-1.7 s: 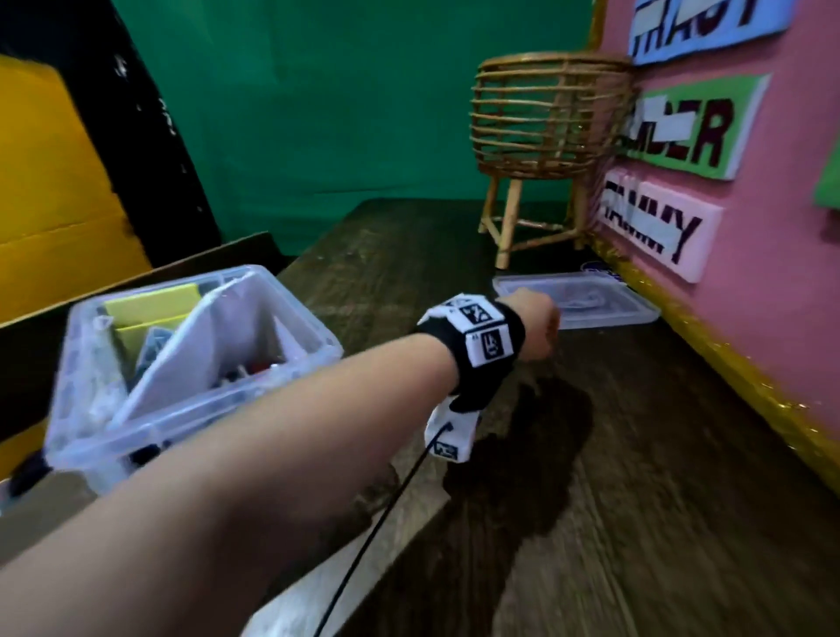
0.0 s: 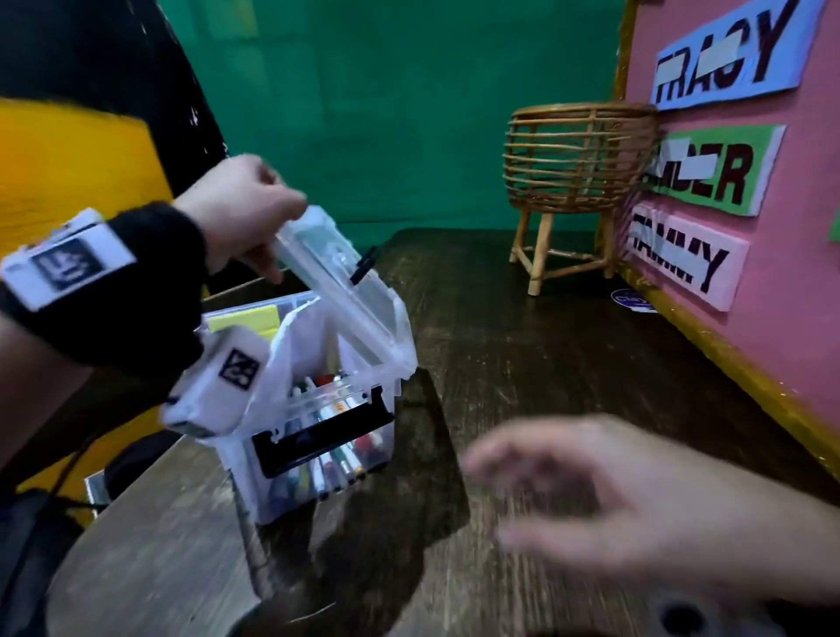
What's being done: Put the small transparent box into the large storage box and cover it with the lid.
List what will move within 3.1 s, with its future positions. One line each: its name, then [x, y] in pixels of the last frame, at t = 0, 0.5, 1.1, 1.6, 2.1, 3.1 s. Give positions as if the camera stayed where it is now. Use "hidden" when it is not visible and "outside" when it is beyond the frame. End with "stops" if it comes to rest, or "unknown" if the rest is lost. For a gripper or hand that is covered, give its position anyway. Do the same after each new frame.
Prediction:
clear lid with black handle: hidden [293, 351] [281, 358] [285, 352] [281, 356] [306, 363]
large clear storage box: [308, 414] [308, 414] [308, 414] [308, 414] [308, 414] [315, 438]

